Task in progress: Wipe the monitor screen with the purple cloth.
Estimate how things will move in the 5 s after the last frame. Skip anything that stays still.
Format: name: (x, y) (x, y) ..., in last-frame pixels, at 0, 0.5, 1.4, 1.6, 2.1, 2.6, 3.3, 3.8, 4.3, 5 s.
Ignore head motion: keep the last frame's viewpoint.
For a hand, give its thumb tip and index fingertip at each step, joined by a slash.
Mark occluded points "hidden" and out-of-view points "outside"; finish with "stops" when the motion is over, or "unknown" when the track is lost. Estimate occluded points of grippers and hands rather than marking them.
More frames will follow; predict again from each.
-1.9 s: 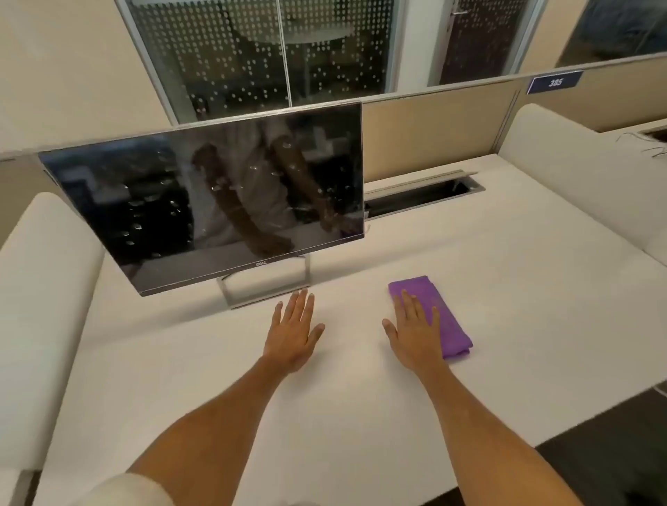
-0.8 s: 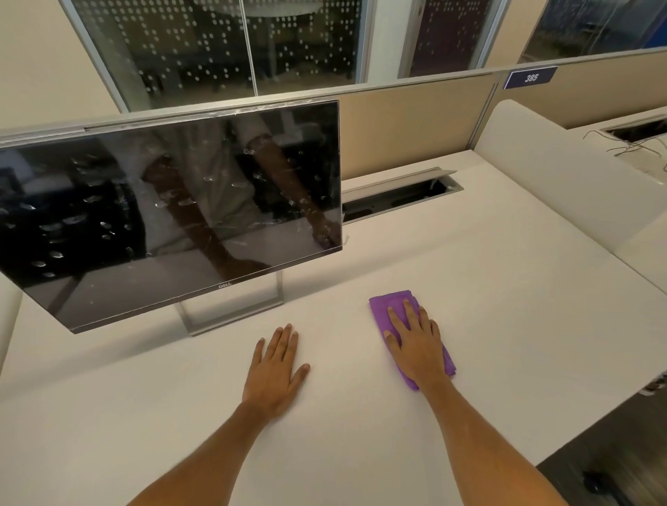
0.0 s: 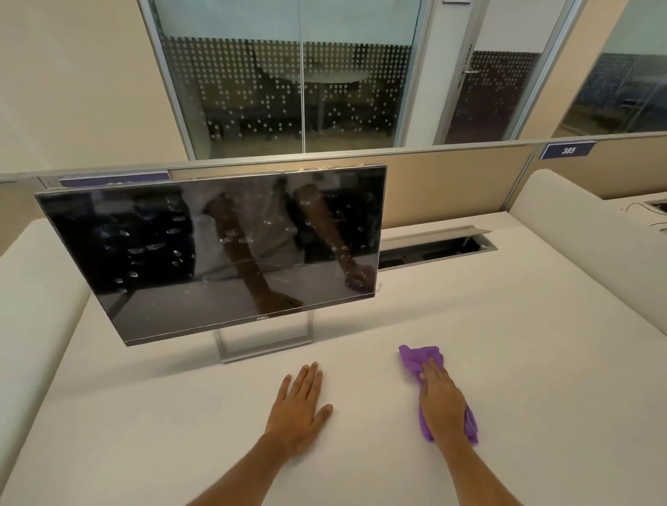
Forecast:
purple cloth: (438, 391) (403, 356) (361, 227) (357, 219) (343, 217) (344, 214) (362, 211) (322, 215) (313, 220) (332, 219)
left hand: (324, 407)/(312, 375) (308, 358)/(294, 329) (273, 215)/(250, 169) (271, 198)/(246, 153) (269, 190)/(258, 160) (269, 192)/(257, 165) (267, 190)/(258, 168) (265, 188)/(258, 170) (266, 192)/(257, 173) (267, 196)/(256, 172)
right hand: (422, 392)/(422, 380) (394, 349)/(393, 338) (361, 212)/(372, 193) (353, 200)/(362, 186) (334, 216)/(346, 191) (325, 213)/(340, 183) (356, 203)/(379, 182) (310, 215)/(329, 184) (292, 228)/(301, 195) (321, 217)/(340, 189)

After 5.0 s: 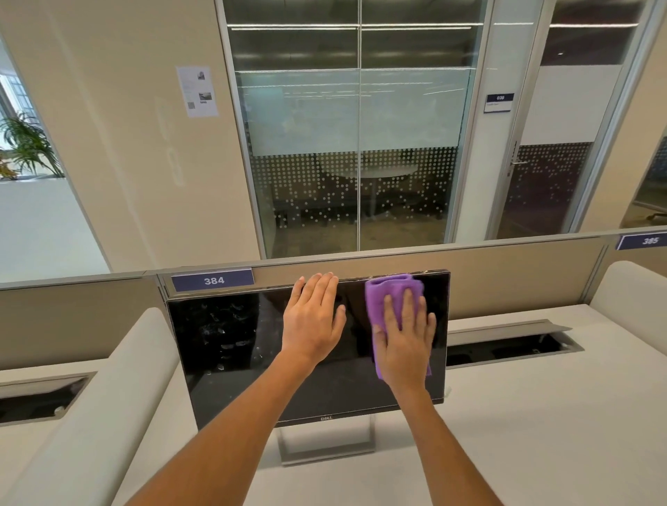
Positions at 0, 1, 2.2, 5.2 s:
purple cloth: (399, 324) (421, 368) (423, 315) (423, 373)
right hand: (387, 320)/(405, 294) (424, 353)/(445, 351) (424, 296)/(448, 287) (435, 344)/(459, 354)

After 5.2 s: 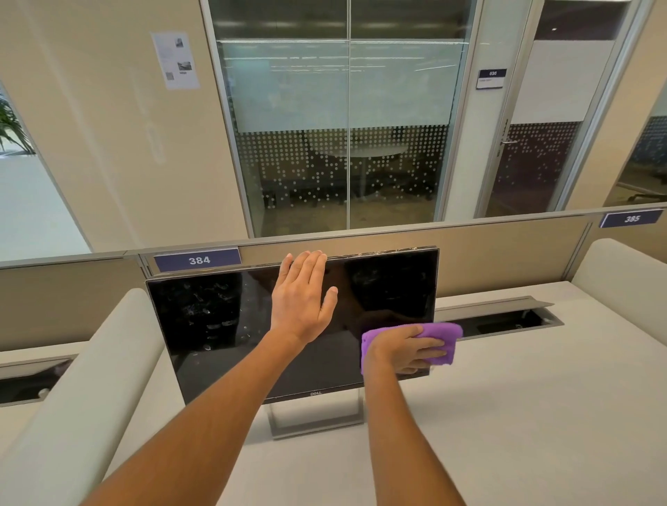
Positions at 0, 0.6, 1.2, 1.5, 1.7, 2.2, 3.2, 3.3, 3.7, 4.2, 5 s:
purple cloth: (411, 347) (354, 306) (359, 335) (368, 305) (349, 342) (357, 291) (359, 277) (362, 277) (431, 270) (376, 270) (414, 272)
right hand: (423, 319)/(446, 329) (327, 308)/(348, 283) (340, 340)/(349, 308) (344, 306)/(368, 280) (323, 355)/(332, 319) (330, 292)/(344, 261) (338, 268)/(344, 244) (343, 268)/(349, 244) (422, 257)/(430, 238) (354, 258)/(361, 236) (392, 253)/(402, 239)

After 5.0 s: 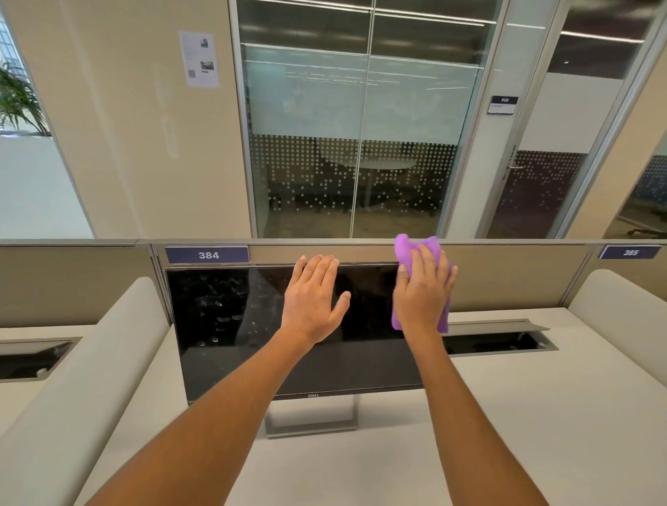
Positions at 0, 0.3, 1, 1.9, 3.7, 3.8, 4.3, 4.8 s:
purple cloth: (421, 285) (375, 283) (427, 314) (428, 314) (403, 429) (400, 436) (404, 449) (417, 467)
right hand: (402, 265)/(412, 252) (353, 269)/(362, 252) (442, 297)/(436, 295) (451, 287)/(437, 293) (428, 412)/(419, 414) (421, 418)/(413, 420) (440, 429)/(439, 429) (408, 434)/(421, 414)

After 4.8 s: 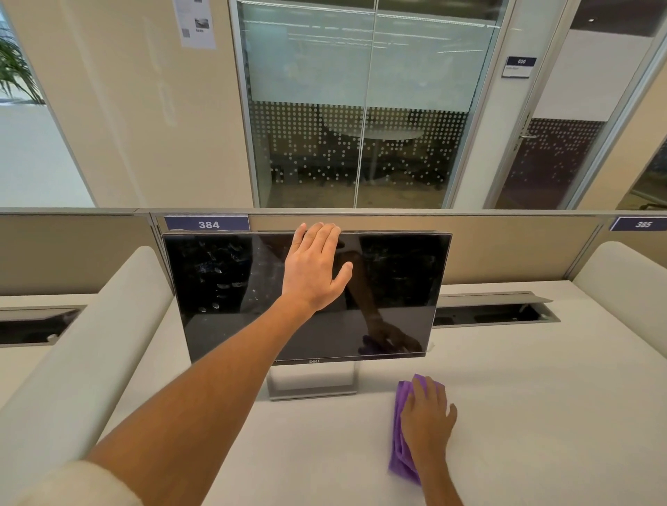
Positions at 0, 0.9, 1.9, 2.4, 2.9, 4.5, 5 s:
purple cloth: (414, 428) (420, 423) (392, 270) (377, 256) (367, 253) hidden hidden
right hand: (406, 398)/(419, 380) (429, 405)/(433, 390) (368, 269)/(388, 242) (355, 255)/(369, 225) (340, 246)/(357, 222) unknown

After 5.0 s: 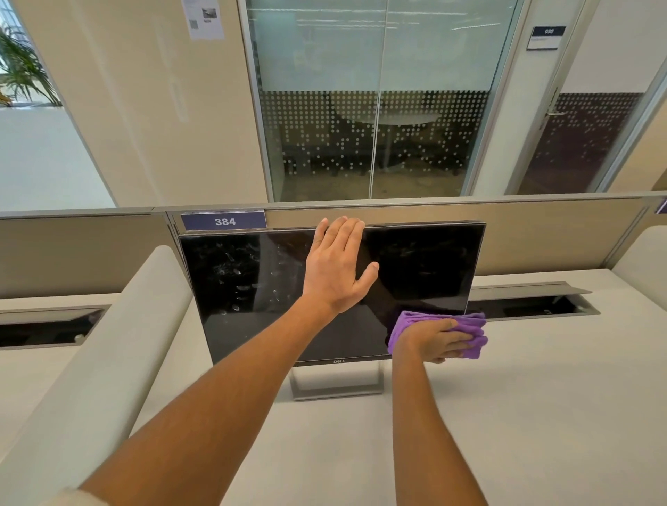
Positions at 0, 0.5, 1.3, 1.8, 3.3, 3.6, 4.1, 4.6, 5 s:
purple cloth: hidden (371, 357) (460, 263) (377, 331) (420, 260) (457, 252) (397, 251) (382, 263) (379, 264)
left hand: (376, 256)/(360, 222) (374, 256)/(359, 222) (375, 255)/(358, 221) (375, 256)/(359, 222) (376, 255)/(358, 222) (376, 256)/(359, 222) (376, 252)/(360, 223) (373, 256)/(358, 217) (387, 320)/(376, 279)

